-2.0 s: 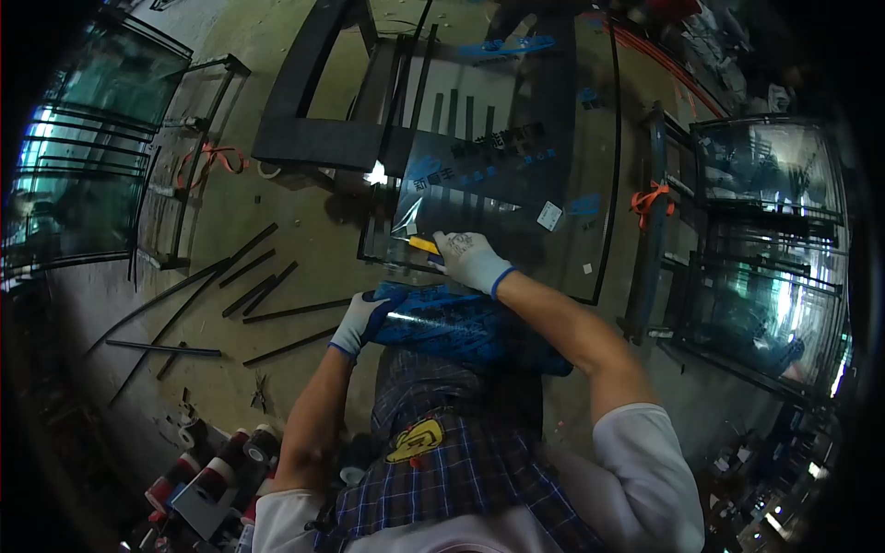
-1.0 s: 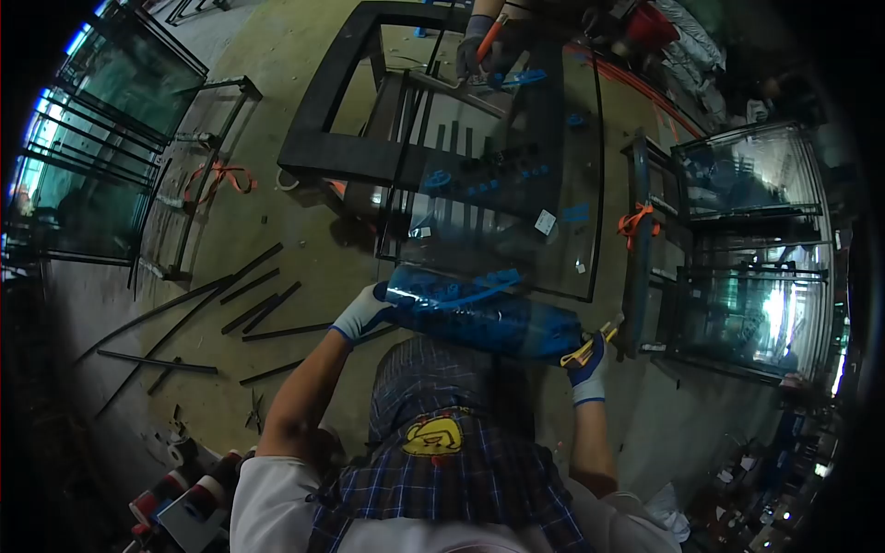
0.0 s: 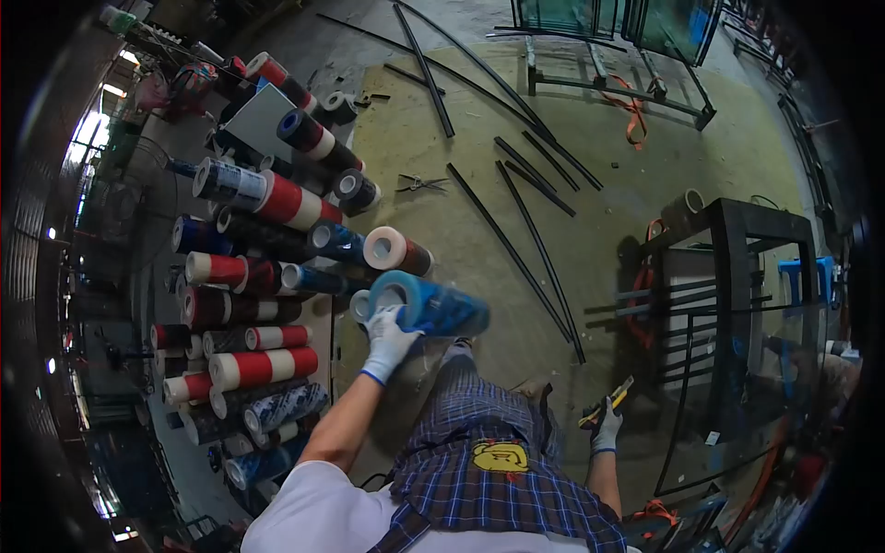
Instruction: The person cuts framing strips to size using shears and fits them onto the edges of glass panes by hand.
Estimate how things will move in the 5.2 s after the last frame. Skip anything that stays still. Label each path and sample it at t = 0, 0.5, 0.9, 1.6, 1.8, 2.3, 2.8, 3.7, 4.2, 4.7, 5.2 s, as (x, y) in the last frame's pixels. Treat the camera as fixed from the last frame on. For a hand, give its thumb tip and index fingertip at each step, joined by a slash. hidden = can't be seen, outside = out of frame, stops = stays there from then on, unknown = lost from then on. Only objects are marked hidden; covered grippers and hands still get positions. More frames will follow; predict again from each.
blue protective film roll: (431, 306) (354, 248) (353, 253) (336, 253) (333, 247) (351, 245) stops
yellow utility knife: (607, 404) (449, 267) (302, 204) (310, 208) (321, 186) (346, 196) hidden hidden hidden hidden hidden
long black framing strip: hidden hidden hidden hidden hidden hidden (673, 261) (673, 261) (673, 261) (670, 276) (677, 288)
left hand: (423, 330)/(404, 307) (333, 238)/(322, 225) (308, 231)/(298, 221) (318, 214)/(304, 201) (336, 183)/(318, 167) (526, 301)/(529, 294) (557, 306)/(558, 309) (582, 299)/(581, 305) (580, 294)/(581, 301) (622, 285)/(619, 287) (629, 268)/(629, 274)
right hand: (607, 396)/(605, 399) (434, 271)/(435, 278) (306, 217)/(311, 211) (509, 296)/(515, 296) (571, 335)/(569, 338) (594, 343)/(588, 347) (610, 324)/(607, 328) (641, 312)/(640, 313) (648, 312)/(647, 315) (628, 294)/(629, 294) (648, 305)/(649, 304)

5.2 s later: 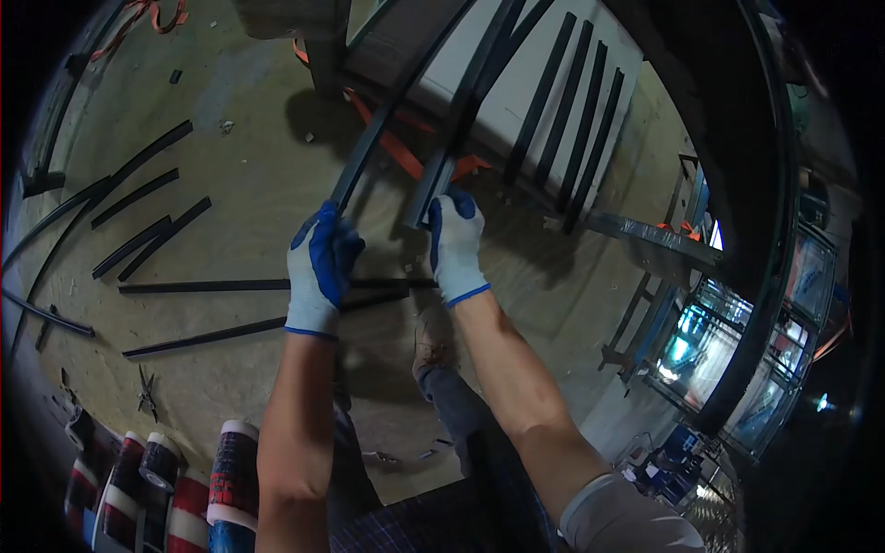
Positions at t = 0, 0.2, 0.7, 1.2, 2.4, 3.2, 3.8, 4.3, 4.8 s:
long black framing strip: (514, 41) (495, 63) (492, 126) (444, 126) hidden hidden hidden hidden hidden
long black framing strip: (460, 111) (451, 91) (451, 91) (451, 91) (451, 91) hidden hidden hidden hidden
short black framing strips: (550, 104) (550, 104) (550, 104) (551, 91) (296, 550) (771, 209) stops
left hand: (324, 211)/(337, 209) (313, 226)/(321, 227) (440, 267)/(428, 247) (389, 296)/(384, 292) unknown
right hand: (438, 197)/(436, 187) (448, 169)/(445, 173) (399, 325)/(405, 292) (507, 139)/(547, 140) outside (809, 381)/(802, 363) (803, 454)/(797, 448) (781, 504)/(780, 492) (681, 368)/(672, 351)

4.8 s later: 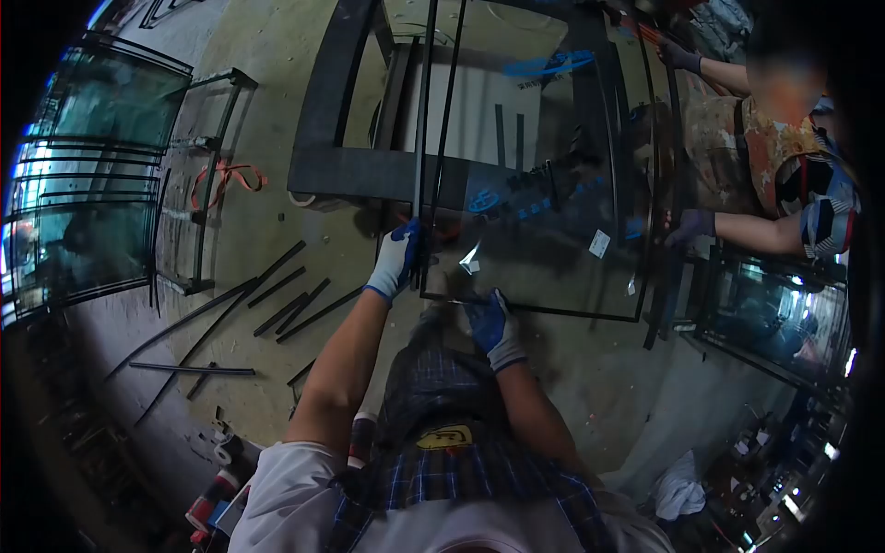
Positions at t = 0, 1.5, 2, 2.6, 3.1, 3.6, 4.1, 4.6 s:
long black framing strip: (422, 124) (441, 101) (462, 94) (450, 139) stops
short black framing strips: (613, 159) (613, 159) (608, 158) (558, 346) (560, 314) (544, 312) (531, 317) hidden
black plastic corner protector: hidden (597, 171) (597, 171) (597, 171) (597, 171) (597, 171) (599, 158) (596, 249)
left hand: (418, 218)/(430, 232) (448, 244)/(454, 258) (509, 252)/(510, 240) (523, 324)/(527, 319) (536, 310)/(546, 311) (496, 302)/(492, 295) (489, 292)/(495, 298) (583, 276)/(578, 240)
right hand: (496, 293)/(485, 287) (546, 223)/(567, 197) (621, 236)/(638, 231) (629, 366)/(620, 357) (622, 326)/(622, 323) (611, 322)/(609, 324) (611, 183)/(626, 155) (626, 263)/(622, 243)

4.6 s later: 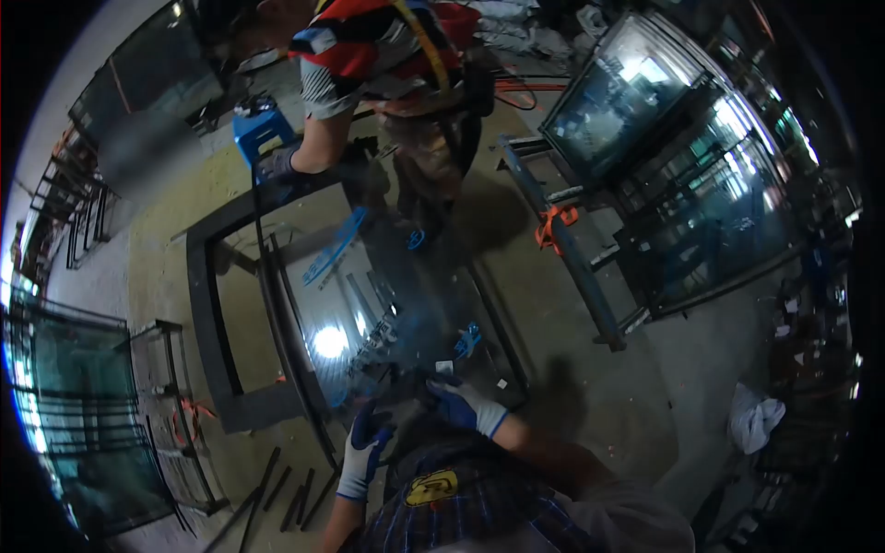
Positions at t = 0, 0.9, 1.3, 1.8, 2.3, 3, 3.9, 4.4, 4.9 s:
black plastic corner protector: (412, 391) (499, 426) (525, 420) (509, 395) (510, 392) (521, 391) (515, 394) (518, 392) (514, 387)
left hand: (386, 431)/(376, 405) (494, 432)/(500, 422) (525, 391)/(542, 366) (513, 378)/(515, 368) (511, 377)/(514, 368) (516, 378)/(520, 372) (518, 384)/(521, 375) (518, 382)/(524, 374) (519, 382)/(532, 362)
right hand: (428, 395)/(418, 381) (538, 444)/(518, 421) (533, 434)/(541, 418) (514, 409)/(517, 406) (518, 404)/(518, 403) (529, 403)/(542, 392) (524, 402)/(529, 395) (536, 400)/(537, 391) (527, 399)/(527, 391)

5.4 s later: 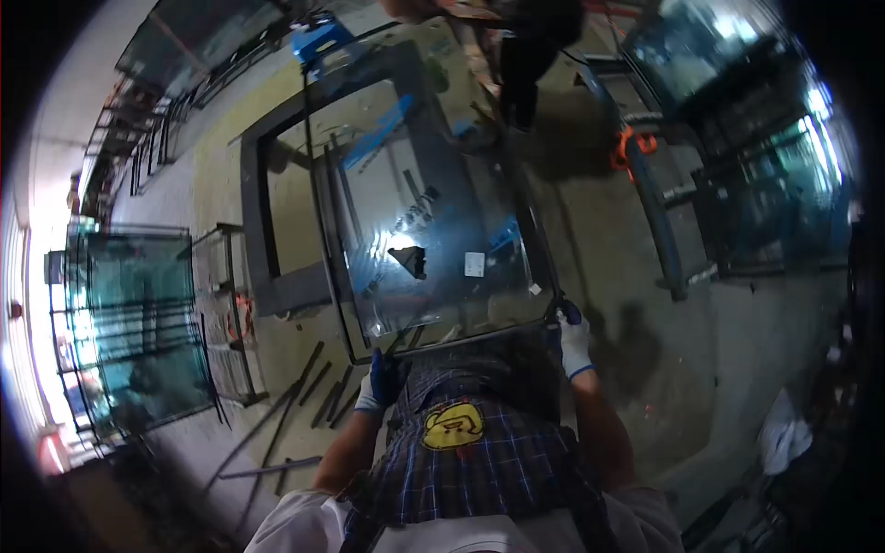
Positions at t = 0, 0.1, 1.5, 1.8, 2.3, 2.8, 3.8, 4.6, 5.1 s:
short black framing strips: (467, 340) (471, 338) hidden (437, 336) (445, 326) (457, 330) (476, 337) (476, 337) hidden
black plastic corner protector: (409, 260) (409, 260) (329, 358) (355, 352) (354, 358) (351, 361) hidden (352, 358) (352, 358)
left hand: (406, 368)/(399, 354) (404, 355)/(394, 349) (378, 370)/(384, 370) (375, 355)/(389, 354) (377, 353)/(393, 358) (388, 369)/(388, 361) (336, 352)/(351, 354) (362, 340)/(342, 355) (346, 349)/(333, 360)
right hand: (560, 312)/(559, 301) (560, 311)/(558, 302) (318, 361)/(302, 371) (332, 357)/(336, 366) (333, 361)/(336, 374) (340, 372)/(331, 371) unknown

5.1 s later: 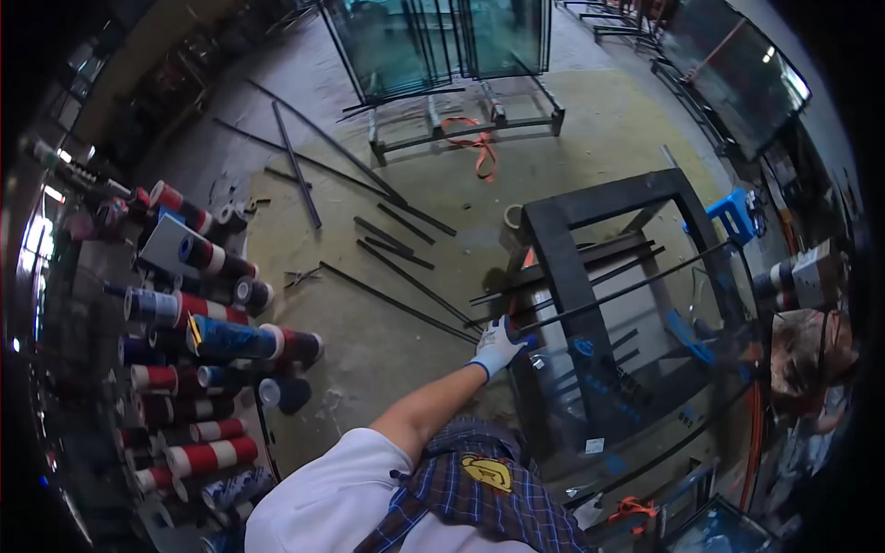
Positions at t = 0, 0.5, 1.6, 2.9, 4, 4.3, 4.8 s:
pair of black framing strips: (408, 292) (408, 292) (408, 292) (408, 292) (427, 298) (419, 317) (398, 307)
left hand: (529, 341)/(504, 316) (341, 385)/(342, 394) (299, 358)/(307, 367) (294, 244)/(295, 253) (390, 293)/(396, 299) (387, 285)/(395, 294) (380, 298)/(384, 300)

